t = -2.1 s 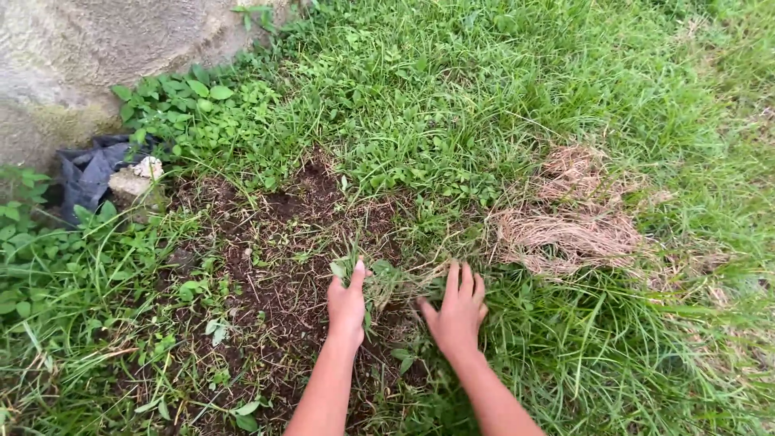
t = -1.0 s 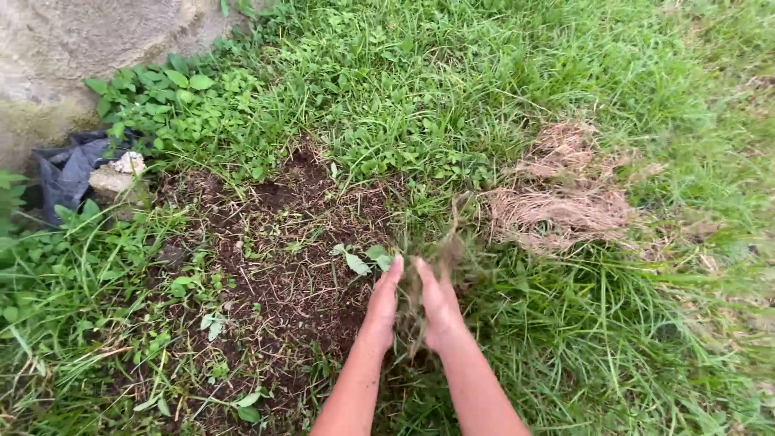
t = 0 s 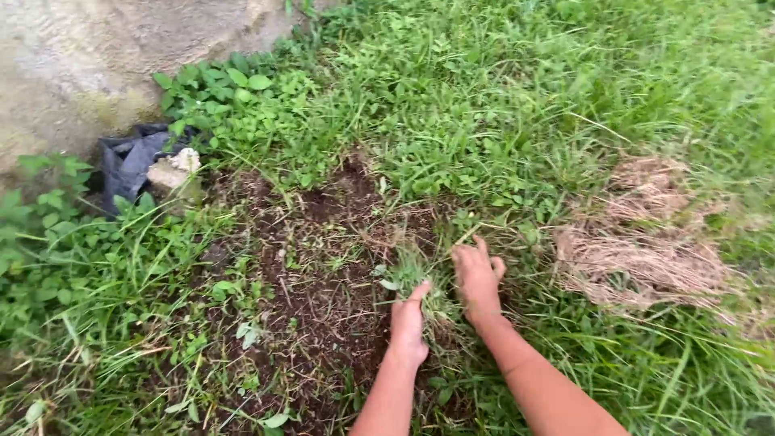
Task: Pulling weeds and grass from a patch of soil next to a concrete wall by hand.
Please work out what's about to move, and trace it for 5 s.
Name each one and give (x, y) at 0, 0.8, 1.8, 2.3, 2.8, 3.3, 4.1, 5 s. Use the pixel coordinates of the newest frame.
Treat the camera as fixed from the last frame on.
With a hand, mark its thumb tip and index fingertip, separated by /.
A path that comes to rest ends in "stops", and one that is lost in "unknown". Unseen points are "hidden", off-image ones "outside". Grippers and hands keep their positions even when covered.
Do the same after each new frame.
bundle of long grass and roots: (418, 281) (420, 281) (423, 273) (420, 269) (423, 266) (417, 267) (432, 275) (422, 272)
left hand: (426, 283)/(422, 278) (428, 281)/(414, 287) (442, 285)/(413, 291) (437, 274)/(425, 274) (437, 271)/(420, 275) (436, 269)/(416, 282) (444, 283)/(434, 282) (437, 279)/(425, 285)
right hand: (456, 263)/(451, 250) (461, 229)/(460, 235) (474, 243)/(456, 243) (451, 233)/(457, 214) (477, 204)/(474, 207) (509, 246)/(505, 243) (469, 249)/(509, 240) (470, 266)/(474, 290)

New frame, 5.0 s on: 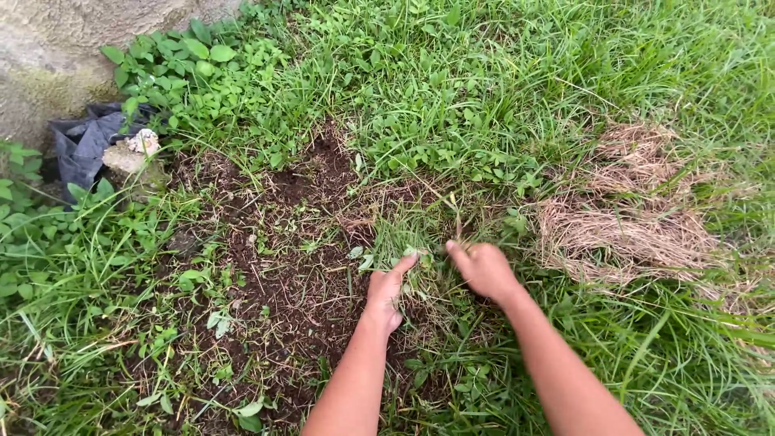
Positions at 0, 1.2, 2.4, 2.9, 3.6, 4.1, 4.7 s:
bundle of long grass and roots: (406, 252) (396, 246) outside outside hidden hidden hidden
handful of leafy green weeds: hidden hidden hidden hidden (422, 160) (427, 136) (404, 196)
left hand: (419, 258)/(410, 264) (415, 259)/(387, 262) outside (156, 291)/(157, 280) (445, 176)/(420, 172) (429, 136)/(433, 147) (376, 186)/(378, 187)
right hand: (454, 244)/(459, 268) (445, 208)/(440, 217) (42, 383)/(57, 381) (260, 240)/(241, 240) (495, 172)/(486, 160) (489, 161)/(481, 150) (477, 180)/(472, 166)

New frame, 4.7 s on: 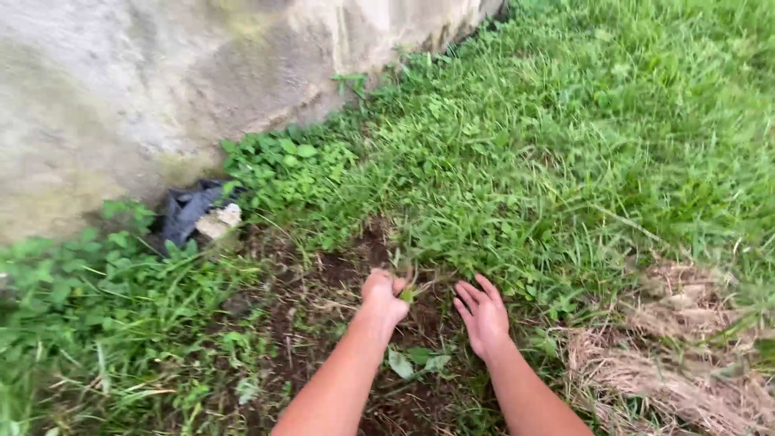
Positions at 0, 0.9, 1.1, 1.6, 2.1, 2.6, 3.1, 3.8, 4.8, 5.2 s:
handful of leafy green weeds: (408, 288) (331, 284) (327, 292) (337, 278) (361, 279) (364, 277) (367, 284) (343, 290) (326, 297) (327, 282)
small tuft of green weeds: hidden hidden (408, 246) (411, 240) (425, 275) (424, 242) (411, 289) (407, 254) (382, 271) hidden
left hand: (384, 274)/(385, 275) (319, 242)/(324, 251) (321, 261)/(326, 270) (334, 255)/(338, 264) (358, 258)/(364, 266) (365, 257)/(371, 266) (366, 263)/(372, 271) (342, 267)/(347, 274) (325, 275)/(332, 285) (323, 266)/(350, 260)
right hand: (477, 289)/(477, 272) (401, 272)/(408, 262) (396, 262)/(424, 238) (415, 234)/(414, 239) (426, 270)/(429, 272) (421, 244)/(428, 250) (403, 289)/(391, 300) (408, 251)/(404, 258) (381, 272)/(378, 278) (316, 288)/(341, 252)

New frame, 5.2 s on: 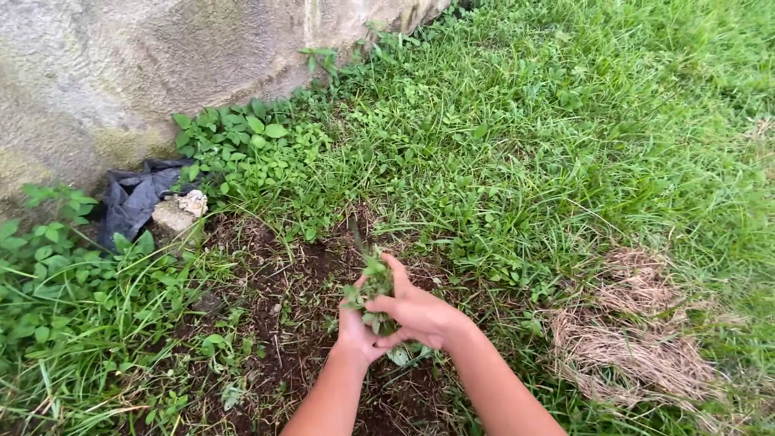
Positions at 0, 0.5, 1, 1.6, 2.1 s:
handful of leafy green weeds: (371, 294) (378, 306) (391, 321) (386, 324) (382, 325)
left hand: (361, 276)/(392, 268) (367, 282)/(382, 280) (379, 298)/(396, 296) (375, 300)/(390, 297) (368, 300)/(389, 298)
right hand: (368, 303)/(383, 259) (480, 295)/(487, 283) (481, 291)/(469, 301) (438, 289)/(442, 292) (462, 314)/(453, 316)

